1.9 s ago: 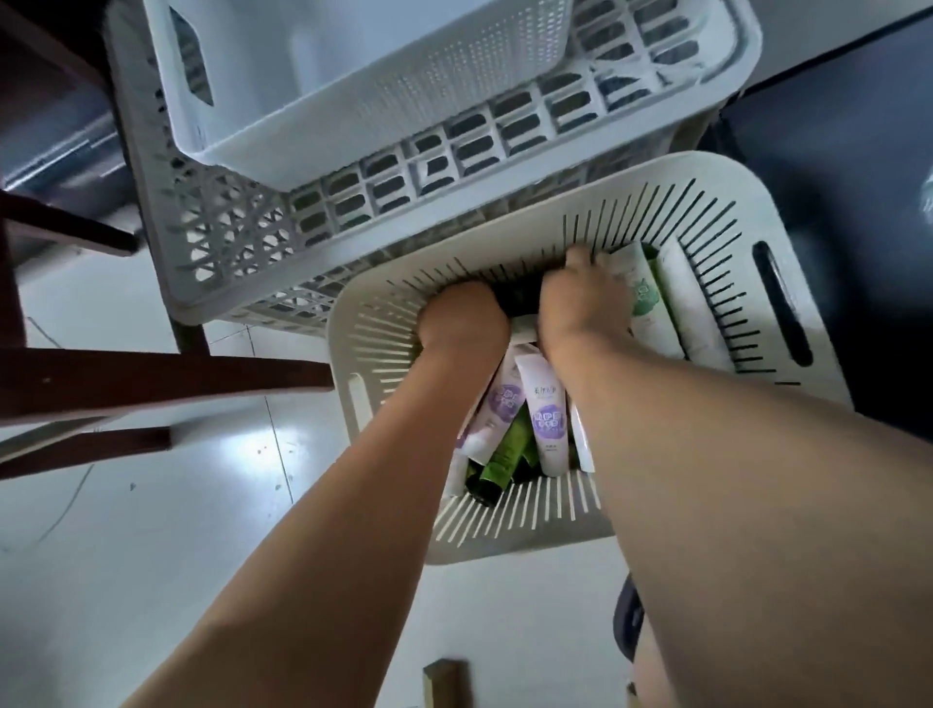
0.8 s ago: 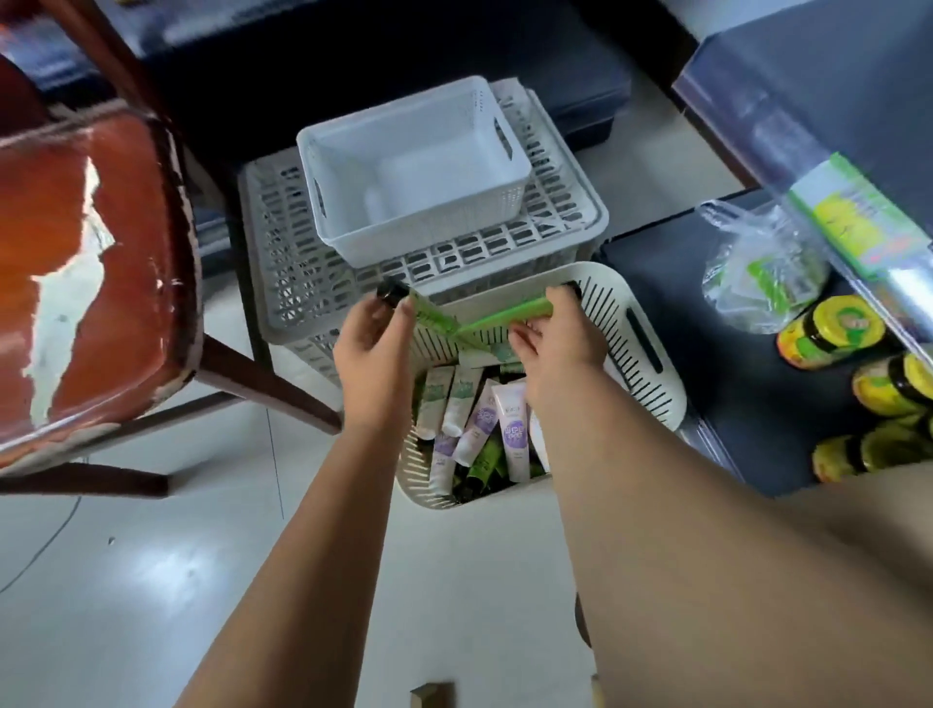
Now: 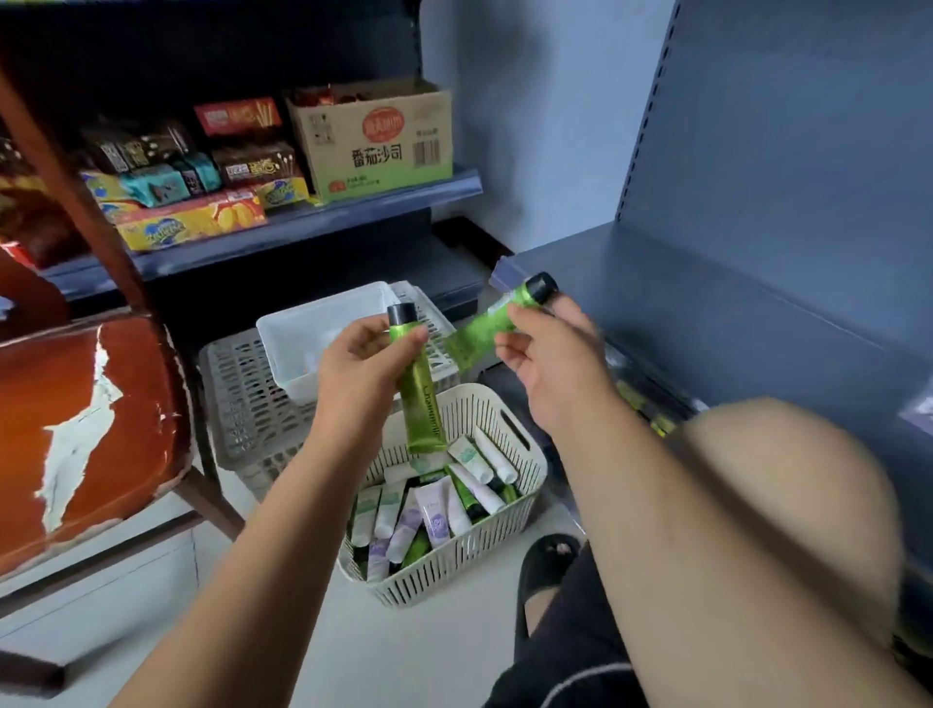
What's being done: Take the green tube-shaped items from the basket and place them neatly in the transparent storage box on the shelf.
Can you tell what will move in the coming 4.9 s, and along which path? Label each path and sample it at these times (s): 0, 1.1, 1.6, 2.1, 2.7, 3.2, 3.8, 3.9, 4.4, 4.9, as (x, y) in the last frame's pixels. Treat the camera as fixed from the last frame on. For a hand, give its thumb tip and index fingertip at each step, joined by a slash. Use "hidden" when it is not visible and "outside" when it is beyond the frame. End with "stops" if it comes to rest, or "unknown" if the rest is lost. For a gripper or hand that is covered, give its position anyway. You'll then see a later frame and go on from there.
green tube with black cap: (415, 382) outside hidden hidden hidden hidden hidden hidden hidden hidden
left hand: (425, 332)/(407, 331) outside unknown
right hand: (508, 315)/(515, 300) outside unknown

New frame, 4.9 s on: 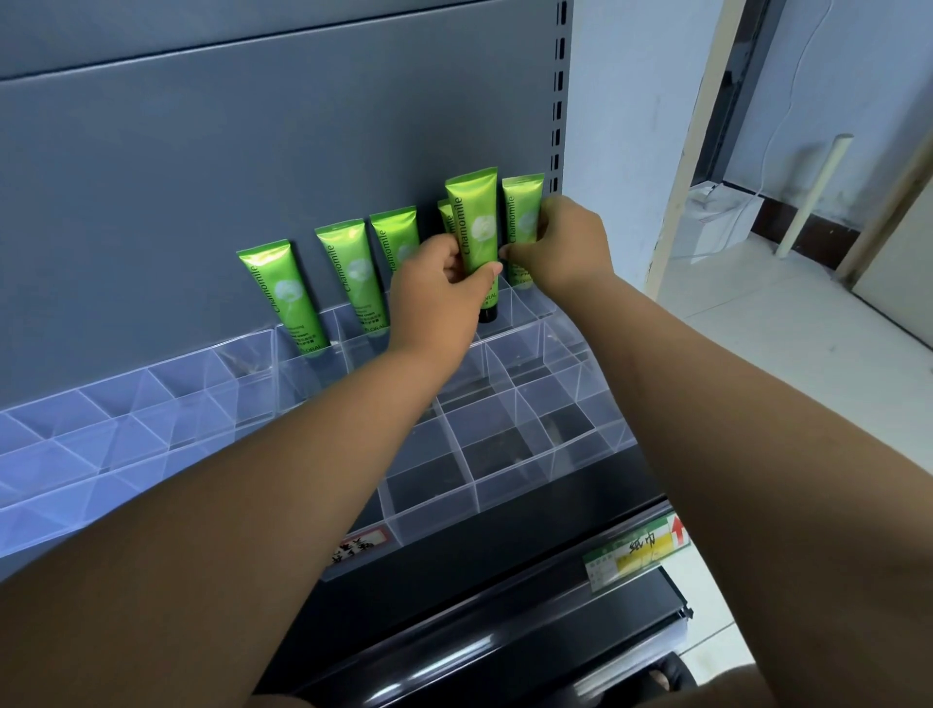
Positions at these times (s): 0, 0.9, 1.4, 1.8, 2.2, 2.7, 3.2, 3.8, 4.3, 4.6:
green tube with black cap: (477, 238) (497, 193) (537, 187) (539, 203) (536, 220) (532, 233) stops
green tube with black cap: (522, 226) (521, 202) stops
left hand: (495, 264)/(472, 273) (510, 230)/(496, 216) (550, 210)/(515, 198) (528, 230)/(514, 212) (519, 248)/(514, 234) (516, 249)/(516, 237) (511, 259)/(511, 249) (518, 257)/(515, 264) (520, 248)/(512, 247) (509, 236)/(502, 246)
right hand: (501, 253)/(530, 237) (524, 216)/(571, 187) (556, 211)/(546, 196) (552, 218)/(540, 211) (555, 218)/(539, 212) (542, 238)/(542, 235) (538, 245)/(546, 248) (544, 247)/(548, 246) (540, 246)/(548, 230) (549, 239)/(568, 231)

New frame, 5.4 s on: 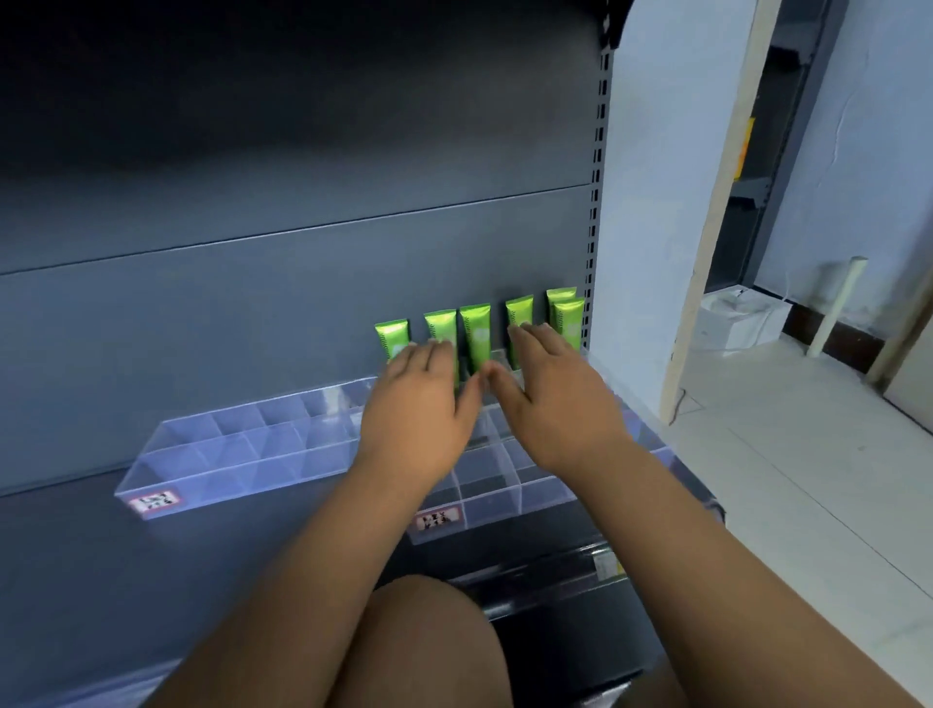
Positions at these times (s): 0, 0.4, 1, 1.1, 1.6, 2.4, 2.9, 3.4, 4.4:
left hand: (478, 367)/(446, 352) (31, 580)/outside unknown
right hand: (493, 362)/(515, 339) outside/(77, 457) outside outside outside outside outside outside outside

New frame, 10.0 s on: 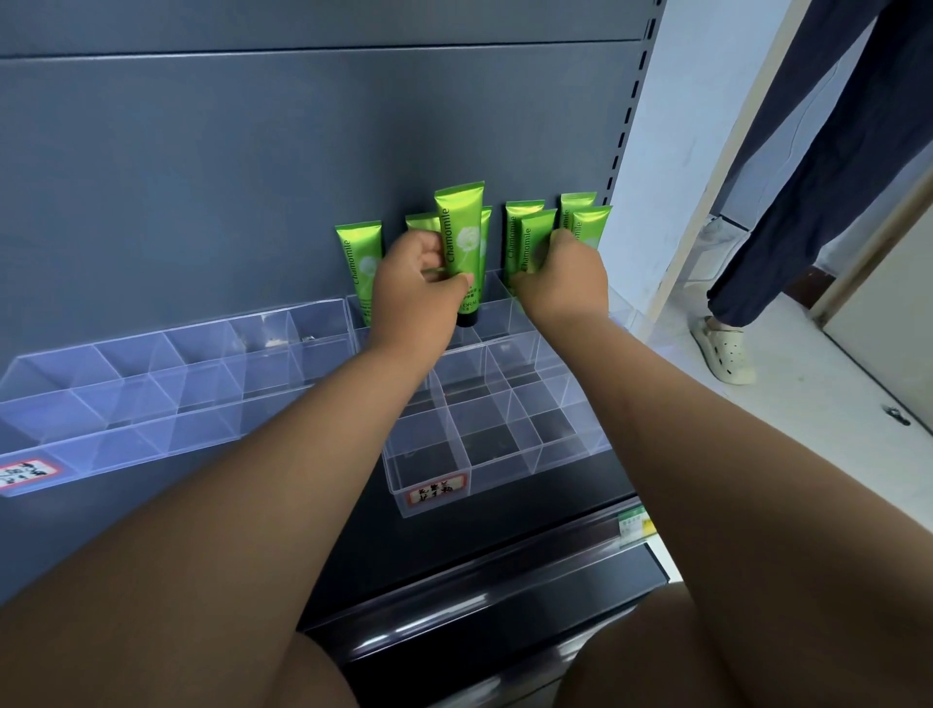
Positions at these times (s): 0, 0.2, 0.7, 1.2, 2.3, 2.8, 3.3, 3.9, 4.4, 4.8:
green tube with black cap: (462, 250) (460, 249) (472, 227) (478, 234) (482, 268) (484, 263) stops
left hand: (468, 280)/(455, 251) (467, 279)/(454, 250) (474, 260)/(460, 230) (472, 250)/(474, 235) (477, 274)/(460, 259) (474, 274)/(462, 257) (242, 322)/(183, 281) unknown
right hand: (523, 275)/(542, 261) (522, 272)/(544, 261) (508, 251)/(519, 241) (499, 251)/(488, 241) (499, 266)/(500, 267) (505, 276)/(527, 301) (278, 299)/(315, 258) unknown

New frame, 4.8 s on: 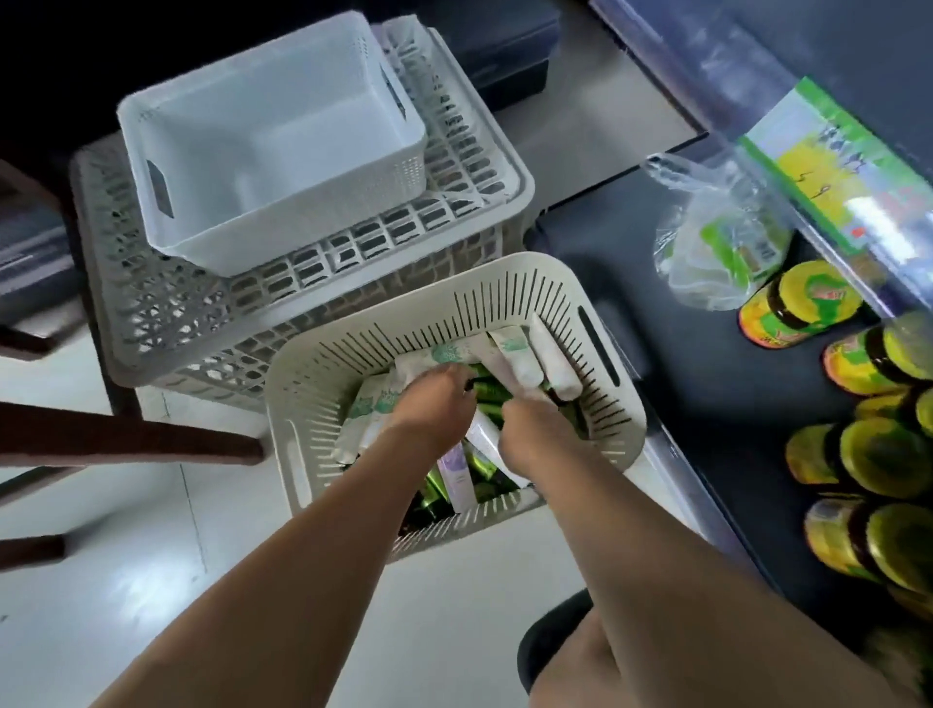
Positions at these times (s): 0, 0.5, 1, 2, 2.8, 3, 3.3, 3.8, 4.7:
left hand: (471, 387)/(472, 382) (474, 392)/(468, 388) (456, 375)/(447, 360) unknown
right hand: (518, 434)/(508, 424) (494, 428)/(490, 419) (530, 430)/(525, 415) unknown

